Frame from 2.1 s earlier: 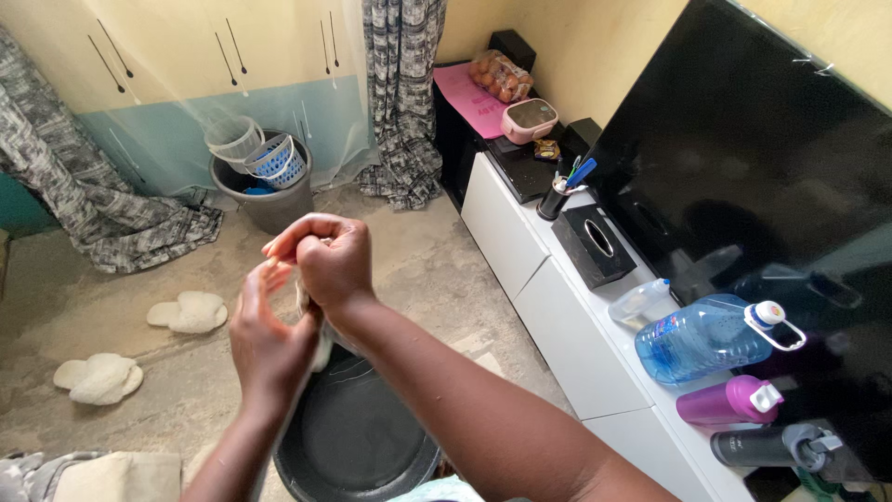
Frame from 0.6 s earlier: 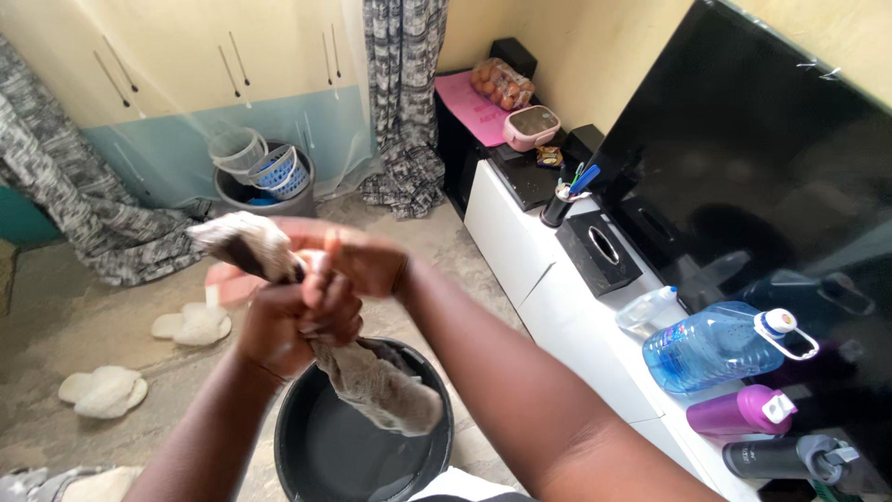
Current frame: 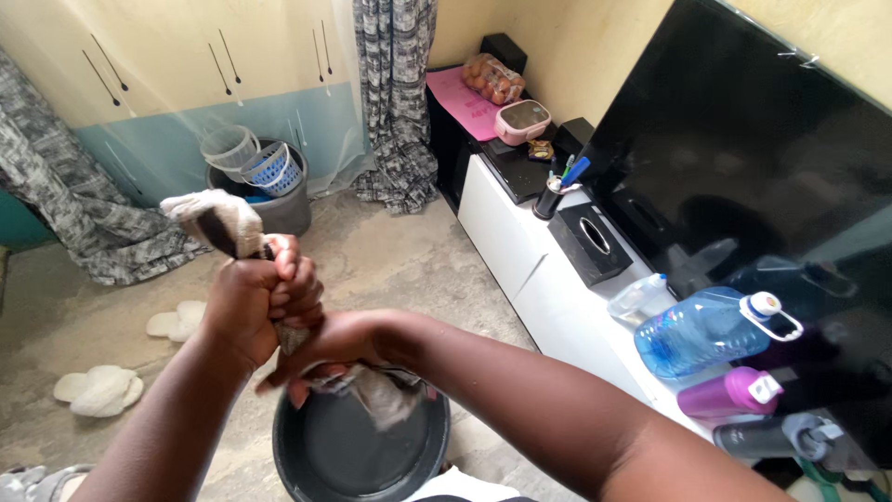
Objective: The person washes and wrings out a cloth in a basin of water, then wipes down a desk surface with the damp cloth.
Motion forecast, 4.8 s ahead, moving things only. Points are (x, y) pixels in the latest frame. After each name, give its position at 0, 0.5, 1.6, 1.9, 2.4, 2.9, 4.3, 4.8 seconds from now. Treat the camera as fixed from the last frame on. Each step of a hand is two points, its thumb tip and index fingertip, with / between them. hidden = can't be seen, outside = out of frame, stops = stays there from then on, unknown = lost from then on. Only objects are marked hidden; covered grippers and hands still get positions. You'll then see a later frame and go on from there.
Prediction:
beige striped cloth: (295, 321) (280, 319) (277, 330) (292, 287) (287, 284) (291, 292) (359, 270) (323, 263)
left hand: (298, 280)/(286, 274) (271, 286)/(266, 280) (260, 209)/(262, 200) (273, 267)/(256, 271) (271, 299)/(281, 309) (292, 313)/(283, 312) (337, 341)/(329, 282) (291, 282)/(284, 258)
right hand: (269, 392)/(283, 396) (290, 321)/(305, 332) (224, 249)/(266, 271) (280, 305)/(289, 303) (291, 283)/(291, 284) (291, 282)/(299, 281) (338, 254)/(337, 267) (293, 263)/(297, 249)

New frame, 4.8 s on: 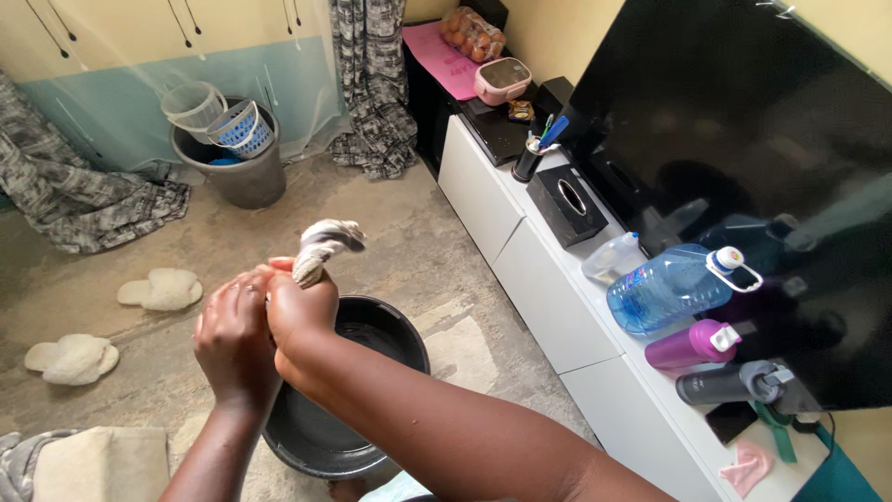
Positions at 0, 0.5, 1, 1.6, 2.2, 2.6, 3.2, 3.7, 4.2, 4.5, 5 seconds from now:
beige striped cloth: (307, 276) (245, 280) (290, 287) (338, 337) (325, 314) (353, 363) (335, 378) (305, 300) (307, 298) (302, 303) (289, 330)
left hand: (271, 300)/(261, 274) (305, 328)/(298, 342) (260, 315)/(272, 312) (332, 307)/(329, 296) (291, 324)/(285, 323) (295, 333)/(321, 280) (289, 293)/(286, 287) (292, 318)/(288, 314) (285, 331)/(291, 336) (285, 343)/(290, 343) (277, 337)/(268, 330)
right hand: (272, 279)/(275, 262) (258, 303)/(227, 299) (285, 272)/(325, 309) (329, 333)/(284, 355) (312, 320)/(315, 312) (301, 340)/(316, 334) (257, 371)/(306, 353) (291, 312)/(301, 310) (288, 314)/(296, 309) (291, 316)/(298, 313) (282, 328)/(274, 317)

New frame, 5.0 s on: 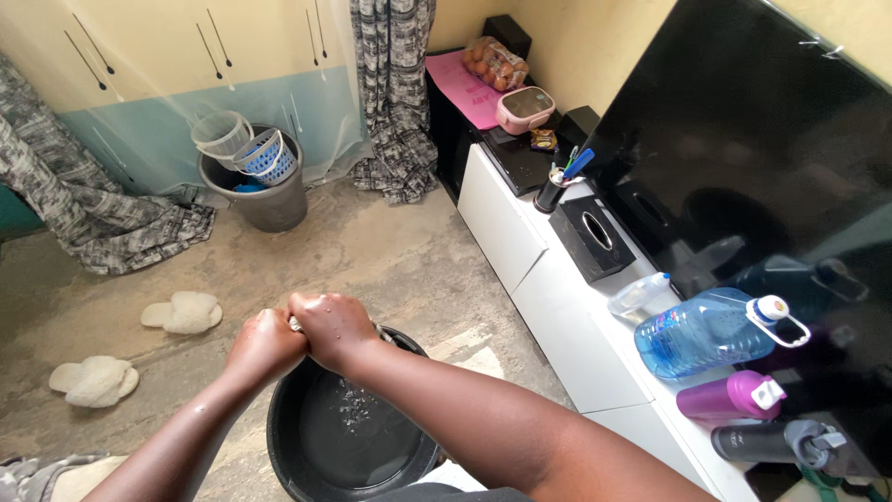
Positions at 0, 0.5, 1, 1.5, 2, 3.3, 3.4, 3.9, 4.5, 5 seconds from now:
beige striped cloth: (314, 328) (385, 366) (376, 399) (356, 417) (345, 419) (314, 328) (314, 329) (335, 334) (372, 389) (359, 385)
left hand: (301, 334)/(293, 326) (304, 326)/(326, 282) (326, 362)/(368, 327) (324, 345)/(358, 300) (332, 328)/(364, 295) (295, 371)/(301, 369) (299, 374)/(297, 374) (320, 392)/(317, 377) (306, 389)/(316, 354) (299, 341)/(309, 349)
right hand: (308, 326)/(300, 315) (330, 330)/(340, 335) (316, 322)/(364, 345) (308, 369)/(341, 370) (285, 369)/(328, 377) (292, 342)/(304, 339) (294, 344)/(304, 341) (315, 346)/(326, 342) (354, 392)/(362, 374) (338, 395)/(357, 370)

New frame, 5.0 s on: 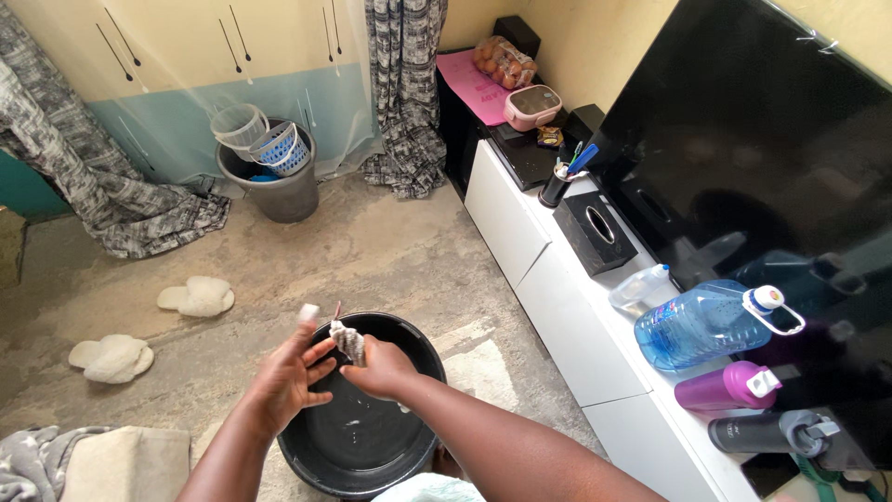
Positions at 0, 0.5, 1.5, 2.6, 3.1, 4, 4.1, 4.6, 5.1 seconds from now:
beige striped cloth: (362, 363) (344, 366) (339, 354) (332, 347) (344, 351) (267, 259) (292, 233) (327, 334) (315, 372)
left hand: (306, 319)/(314, 332) (301, 318)/(309, 319) (325, 334)/(322, 336) (300, 333)/(302, 325) (332, 321)/(328, 327) (199, 268)/(195, 279) (277, 301)/(273, 297) (232, 303)/(232, 305) (219, 350)/(206, 343)
right hand: (343, 372)/(360, 350) (322, 336)/(325, 353) (363, 302)/(353, 306) (337, 335)/(328, 326) (328, 343)/(334, 324) (329, 250)/(326, 245) (343, 297)/(329, 286) (357, 259)/(347, 246) (343, 302)/(340, 294)

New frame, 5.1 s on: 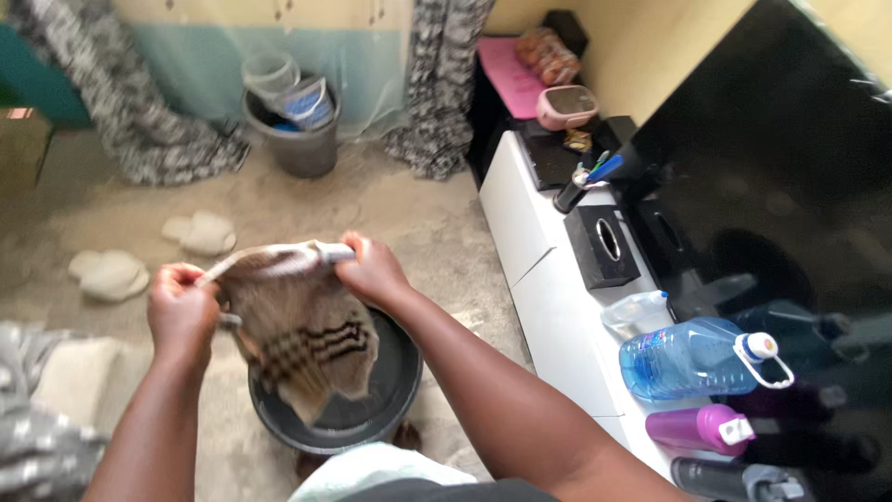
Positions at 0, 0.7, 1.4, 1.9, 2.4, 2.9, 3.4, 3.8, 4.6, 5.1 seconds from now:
beige striped cloth: (300, 328) outside outside outside outside hidden hidden hidden hidden hidden
left hand: (212, 282)/(201, 271) outside/(126, 453) outside outside unknown
right hand: (343, 266)/(343, 257) (140, 486)/(129, 484) outside outside unknown

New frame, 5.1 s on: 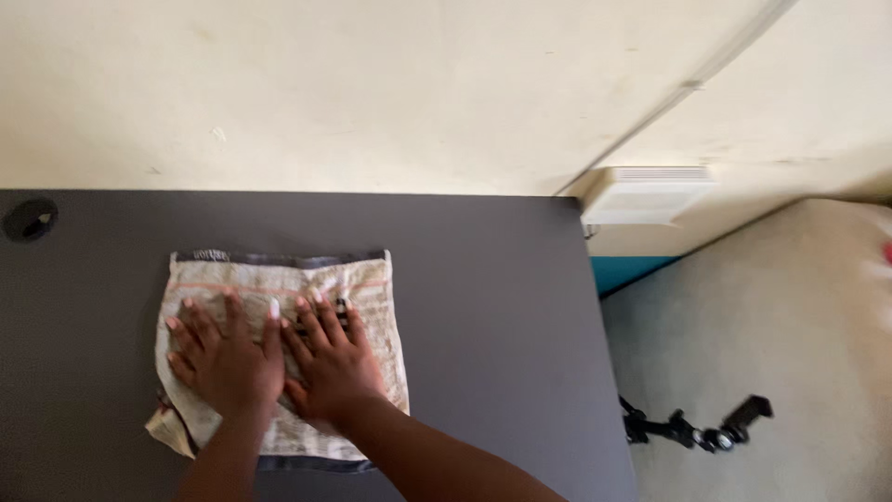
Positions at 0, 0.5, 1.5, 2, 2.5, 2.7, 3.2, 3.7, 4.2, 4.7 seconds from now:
beige striped cloth: (279, 360) (191, 307) (52, 255) (51, 250) (41, 323) (28, 361) (10, 440) (36, 471) (140, 427) (210, 382)
left hand: (273, 315)/(227, 292) (174, 253)/(123, 243) (20, 191)/outside (7, 201)/outside outside outside outside outside (115, 426)/(56, 421) (214, 340)/(155, 341)
right hand: (279, 381)/(284, 320) (187, 327)/(189, 268) (43, 259)/(41, 204) (46, 256)/(29, 208) (31, 328)/(14, 278) (16, 367)/outside outside outside (160, 443)/(123, 398) (223, 345)/(198, 312)

